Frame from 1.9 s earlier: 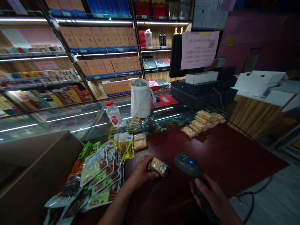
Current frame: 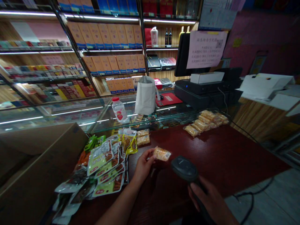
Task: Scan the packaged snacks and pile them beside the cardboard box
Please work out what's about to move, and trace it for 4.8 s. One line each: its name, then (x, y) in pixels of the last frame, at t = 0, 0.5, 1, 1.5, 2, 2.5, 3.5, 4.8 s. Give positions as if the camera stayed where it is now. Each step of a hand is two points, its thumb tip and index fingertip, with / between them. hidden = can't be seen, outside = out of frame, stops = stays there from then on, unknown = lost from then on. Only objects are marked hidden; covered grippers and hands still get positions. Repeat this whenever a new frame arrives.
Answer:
black handheld barcode scanner: (187, 172) (188, 171) (191, 170) (193, 169) (208, 165) (225, 164) (205, 158) (181, 161)
clear-wrapped yellow pastry: (162, 154) (155, 150) (144, 148) stops
clear-wrapped yellow pastry: (191, 131) (191, 131) (191, 131) (191, 131) (191, 131) (191, 127) (163, 156) (153, 152)
left hand: (156, 155)/(155, 150) (151, 151)/(149, 148) (145, 154)/(138, 147) (149, 154)/(146, 147) (179, 149)/(178, 139) (197, 131)/(186, 118) (162, 148)/(162, 146) (147, 154)/(144, 150)
right hand: (189, 181)/(190, 193) (191, 182)/(189, 191) (196, 181)/(192, 189) (198, 179)/(195, 189) (216, 174)/(206, 182) (233, 172)/(220, 179) (211, 164)/(204, 177) (183, 168)/(182, 179)

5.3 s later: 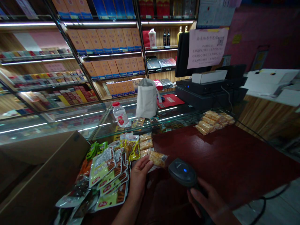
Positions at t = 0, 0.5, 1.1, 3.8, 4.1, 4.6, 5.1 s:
black handheld barcode scanner: (185, 175) (187, 180) (196, 177) (218, 155) (206, 161) (206, 174) (216, 198)
clear-wrapped yellow pastry: (158, 159) (159, 160) (146, 148) stops
clear-wrapped yellow pastry: hidden hidden hidden (174, 166) (172, 159) (172, 154) (178, 157)
left hand: (152, 161)/(149, 156) (153, 162)/(150, 157) (142, 148)/(138, 151) (170, 171)/(169, 160) (172, 164)/(165, 153) (167, 159)/(163, 147) (170, 163)/(171, 150)
right hand: (190, 187)/(188, 192) (192, 194)/(191, 201) (205, 191)/(198, 202) (223, 163)/(216, 173) (211, 169)/(207, 177) (209, 187)/(207, 197) (221, 220)/(218, 222)

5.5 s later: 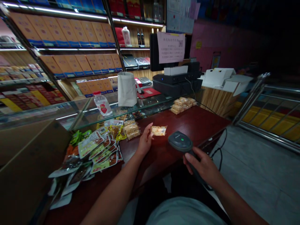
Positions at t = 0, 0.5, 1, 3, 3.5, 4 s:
black handheld barcode scanner: (182, 144) (188, 141) (193, 138) hidden hidden (160, 116)
clear-wrapped yellow pastry: (159, 131) (129, 112) (128, 119) (125, 121) stops
left hand: (152, 134)/(152, 124) (127, 117)/(122, 110) (128, 117)/(126, 118) unknown
right hand: (184, 153)/(185, 158) (191, 149)/(190, 156) (196, 143)/(193, 152) unknown

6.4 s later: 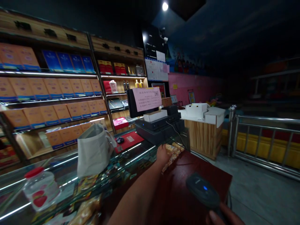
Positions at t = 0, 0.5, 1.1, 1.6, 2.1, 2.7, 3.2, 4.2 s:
black handheld barcode scanner: hidden hidden (182, 197) outside outside outside outside (178, 207)
clear-wrapped yellow pastry: hidden (169, 148) outside outside outside outside outside (110, 221)
left hand: (172, 154)/(166, 145) (174, 152)/(164, 143) outside outside outside outside unknown

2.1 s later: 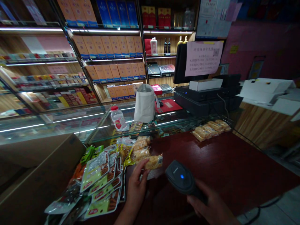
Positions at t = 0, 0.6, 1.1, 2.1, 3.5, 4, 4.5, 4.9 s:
black handheld barcode scanner: (183, 179) (184, 179) (186, 179) (221, 166) (219, 169) (228, 169) (238, 169) (212, 167)
clear-wrapped yellow pastry: (153, 162) (152, 160) (154, 156) (157, 149) (149, 146) hidden hidden hidden
clear-wrapped yellow pastry: hidden hidden hidden hidden (208, 130) (204, 128) (190, 148) (172, 174)
right hand: (186, 194)/(183, 184) (188, 193)/(185, 186) (191, 193)/(187, 183) (221, 176)/(219, 182) (223, 180)/(219, 184) unknown

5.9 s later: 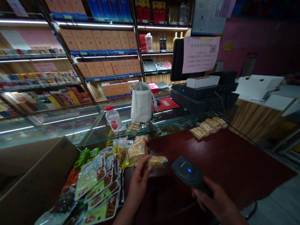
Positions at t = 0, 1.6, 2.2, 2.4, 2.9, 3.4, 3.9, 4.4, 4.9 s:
black handheld barcode scanner: (189, 174) (195, 185) (220, 171) (238, 171) (244, 176) (220, 171) (214, 176) (196, 180) (191, 188)
clear-wrapped yellow pastry: (157, 162) (142, 172) (141, 171) (141, 171) (141, 171) (141, 171) (141, 171) hidden hidden
clear-wrapped yellow pastry: (198, 133) (198, 133) (198, 133) (198, 133) (193, 138) (174, 177) (171, 172) (155, 170) (154, 172)
left hand: (150, 167)/(150, 157) (135, 173)/(130, 165) (178, 162)/(177, 149) (197, 144)/(189, 130) (198, 144)/(186, 132) (176, 189)/(168, 164) (168, 181)/(164, 166) (151, 177)/(146, 163) (147, 180)/(143, 165)
right hand: (192, 188)/(190, 183) (201, 200)/(196, 193) (224, 184)/(219, 186) (244, 184)/(235, 190) (248, 188)/(238, 196) (224, 182)/(219, 188) (217, 189)/(216, 195) (200, 197)/(196, 191) (197, 208)/(189, 190)

